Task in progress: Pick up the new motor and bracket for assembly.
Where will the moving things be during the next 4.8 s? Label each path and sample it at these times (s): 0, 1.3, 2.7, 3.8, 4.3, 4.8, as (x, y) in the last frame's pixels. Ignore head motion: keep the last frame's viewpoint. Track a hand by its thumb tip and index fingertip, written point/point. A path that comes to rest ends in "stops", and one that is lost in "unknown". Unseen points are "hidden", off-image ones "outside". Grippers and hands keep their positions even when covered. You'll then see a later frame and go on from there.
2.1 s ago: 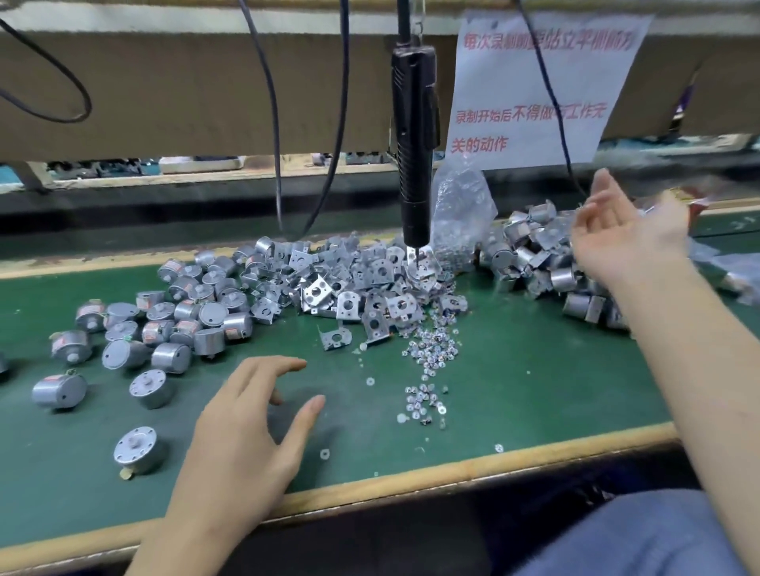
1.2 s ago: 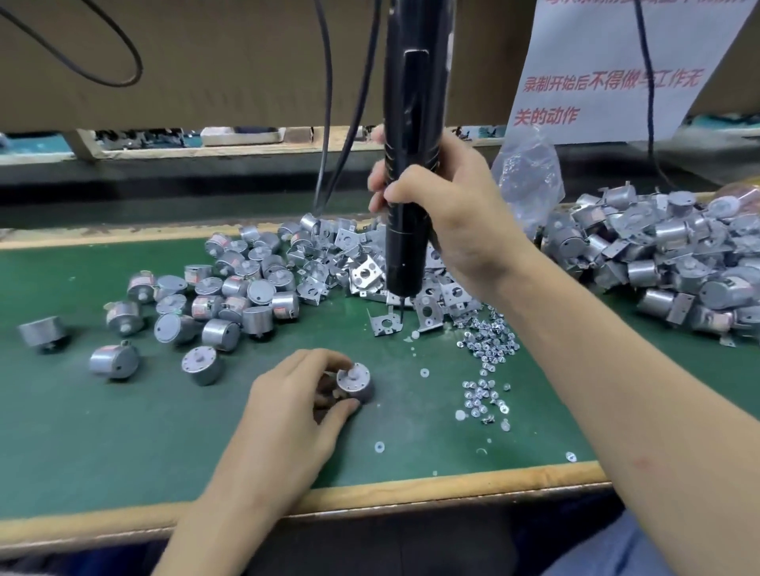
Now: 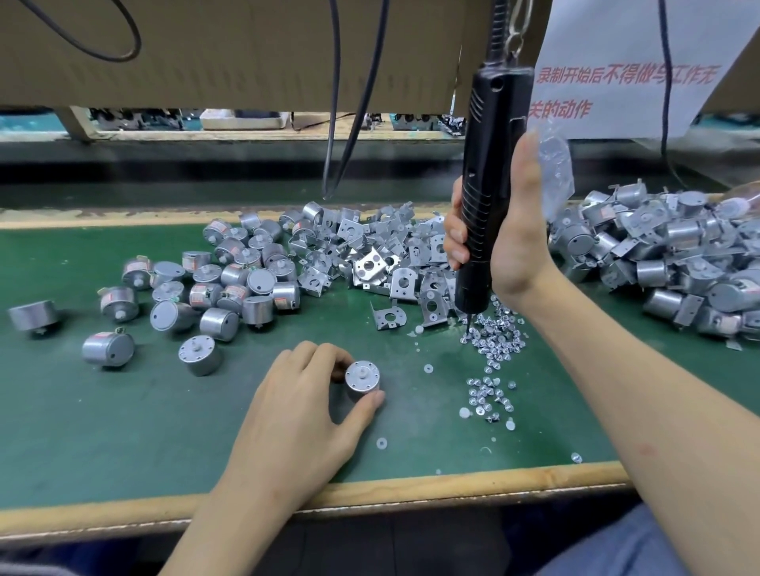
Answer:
black electric screwdriver: (489, 188) (451, 177) (427, 177) (398, 181) (390, 189) (381, 199)
metal mounting bracket: (389, 317) (378, 330) (343, 352) (360, 378) stops
left hand: (382, 398)/(357, 379) (404, 352)/(376, 313) (371, 383)/(346, 338) (364, 400)/(365, 359) (372, 400)/(350, 377) (376, 398)/(355, 372)
right hand: (525, 136)/(457, 207) (494, 137)/(411, 214) (455, 106)/(387, 219) (441, 163)/(347, 248) unknown

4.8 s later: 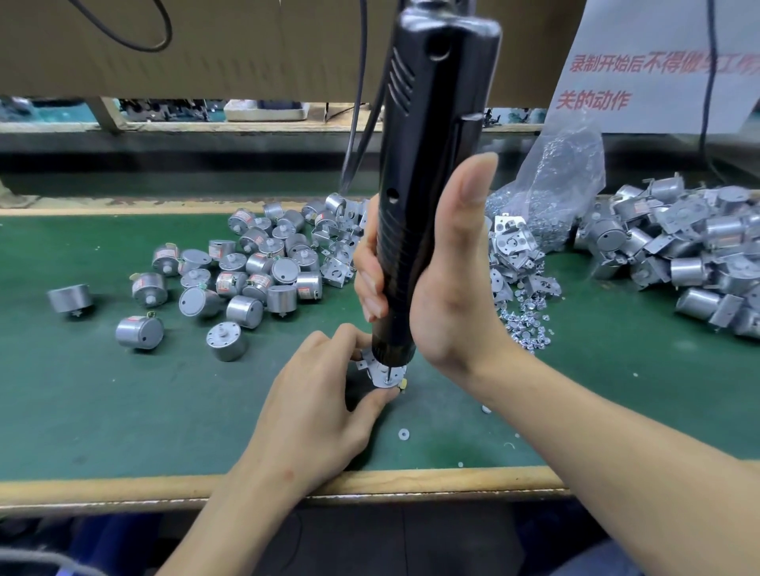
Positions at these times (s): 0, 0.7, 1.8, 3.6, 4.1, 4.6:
black electric screwdriver: (423, 184) (497, 162) (529, 180) (445, 157) (432, 157) (420, 158)
left hand: (399, 389)/(379, 363) (391, 375)/(384, 350) (400, 399)/(386, 348) (398, 397)/(387, 347) stops
right hand: (473, 156)/(368, 251) (548, 121)/(450, 201) (579, 134)/(485, 209) (510, 131)/(392, 197) unknown

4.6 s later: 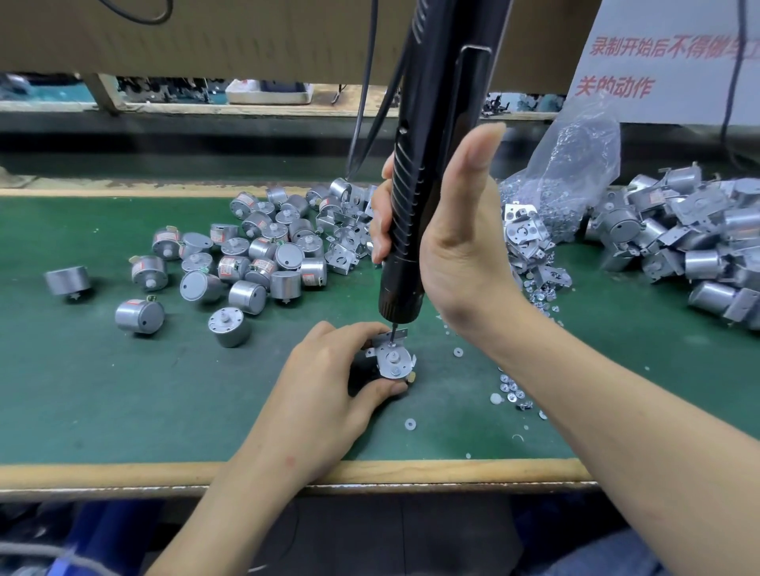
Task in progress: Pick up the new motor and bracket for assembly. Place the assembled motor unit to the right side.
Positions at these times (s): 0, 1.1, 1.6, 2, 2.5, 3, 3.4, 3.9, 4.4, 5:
black electric screwdriver: (436, 137) (428, 111) (567, 55) (567, 55) (567, 55) (487, 85) (583, 110) (572, 149) (569, 151) (542, 159)
small silver motor: (394, 366) (397, 366) (396, 349) (713, 170) hidden hidden hidden hidden hidden hidden
metal mounting bracket: (392, 355) (393, 354) (383, 332) (750, 167) hidden hidden hidden hidden hidden hidden
small silver motor: (229, 327) (229, 327) (229, 327) (229, 327) (229, 327) (233, 318) (298, 331) (363, 350) (365, 358) (371, 358)
small silver motor with label: (248, 297) (248, 297) (248, 297) (248, 297) (248, 297) (248, 297) (254, 299) (269, 317) (276, 324) (276, 324)
left hand: (403, 384)/(393, 330) (411, 384)/(399, 331) (391, 370)/(383, 312) (396, 357)/(373, 295) (380, 346)/(363, 309) (252, 338)/(230, 298) (317, 340)/(298, 316) (373, 378)/(369, 337) (388, 377)/(374, 351) (392, 372)/(364, 363)
right hand: (477, 117)/(374, 186) (389, 153)/(391, 193) (364, 350)/(369, 344) outside/(696, 158) (629, 86)/(636, 98) (435, 131)/(437, 106) (530, 82)/(527, 135) (530, 114)/(524, 165) (526, 116)/(520, 169) (502, 130)/(491, 181)

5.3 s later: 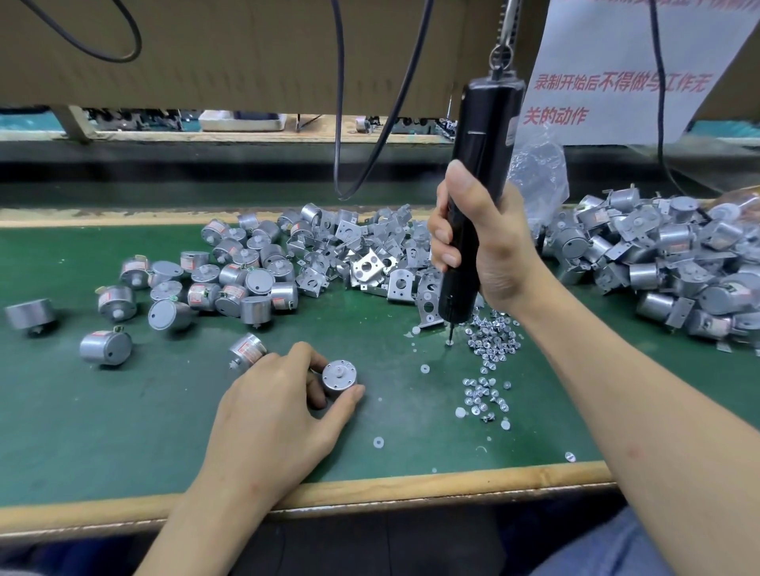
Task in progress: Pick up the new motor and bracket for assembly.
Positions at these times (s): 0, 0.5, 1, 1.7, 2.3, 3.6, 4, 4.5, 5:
black electric screwdriver: (477, 196) (462, 131) (455, 173) (453, 171) (396, 156) (418, 156) (379, 168) (378, 181) (346, 189)
metal mounting bracket: (429, 309) (429, 309) (433, 313) (439, 332) (335, 337) (336, 364) (336, 368) stops
left hand: (364, 393)/(330, 384) (369, 392)/(331, 383) (370, 394)/(329, 385) (371, 393)/(330, 385) (348, 364)/(328, 351) (330, 349)/(328, 357) (338, 355)/(332, 343) (345, 398)/(348, 351) (342, 399)/(351, 356)
right hand: (441, 174)/(439, 211) (398, 231)/(424, 266) (406, 272)/(412, 288) (399, 281)/(419, 302) (336, 301)/(347, 339) (405, 122)/(374, 164) (371, 136)/(341, 180) (369, 150)/(342, 184) (338, 175)/(313, 207)

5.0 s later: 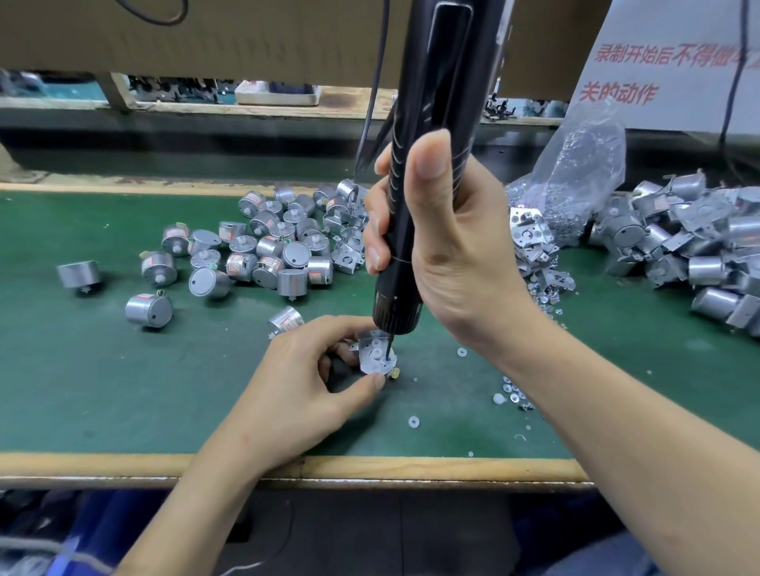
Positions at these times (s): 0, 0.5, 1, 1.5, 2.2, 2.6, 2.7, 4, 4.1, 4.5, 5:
black electric screwdriver: (427, 143) (432, 141) (459, 131) (458, 135) (419, 156) (409, 160) (405, 162) (517, 118) (543, 123) (576, 140) (561, 152)
left hand: (379, 376)/(392, 333) (385, 379)/(391, 336) (379, 365)/(384, 323) (383, 377)/(389, 327) (384, 374)/(388, 333) (387, 374)/(385, 340) (389, 377)/(385, 341) (397, 376)/(388, 329) (390, 360)/(387, 331) (379, 357)/(388, 335) (380, 356)/(387, 334)
right hand: (421, 125)/(371, 171) (427, 122)/(371, 167) (468, 92)/(403, 147) (460, 97)/(402, 148) (407, 144)/(371, 189) (398, 163)/(366, 201) (391, 162)/(360, 203) (567, 76)/(461, 154) (588, 82)/(493, 160) (601, 95)/(527, 168) (581, 111)/(514, 179)

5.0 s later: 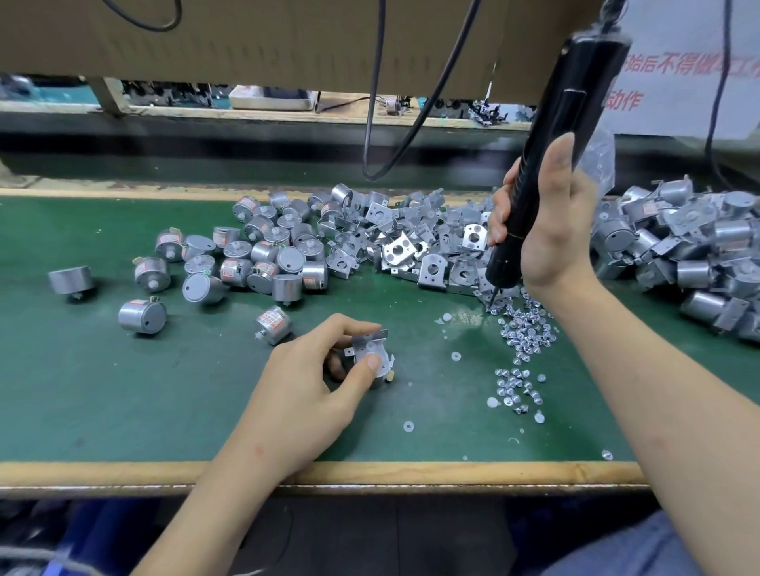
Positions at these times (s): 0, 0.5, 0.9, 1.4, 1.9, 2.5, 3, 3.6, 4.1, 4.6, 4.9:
black electric screwdriver: (551, 160) (549, 164) (542, 168) (537, 163) (536, 165) (503, 170) (492, 178) (456, 157) (431, 161) (425, 164) (417, 166)
metal mounting bracket: (369, 350) (371, 353) (370, 353) (370, 352) (370, 352) (370, 352) (370, 352) (380, 363) stops
left hand: (375, 361)/(382, 338) (390, 385)/(384, 333) (390, 385)/(382, 338) (388, 386)/(382, 340) (390, 385)/(384, 339) (390, 384)/(384, 338) (390, 384)/(384, 338) (398, 398)/(387, 352) stops
right hand: (569, 121)/(506, 185) (566, 125)/(506, 191) (561, 124)/(502, 195) (562, 126)/(493, 192) (561, 126)/(491, 191) (520, 137)/(455, 206) (505, 145)/(442, 214) (489, 128)/(400, 182) (433, 138)/(368, 193) (422, 145)/(370, 200) (411, 152)/(367, 198)

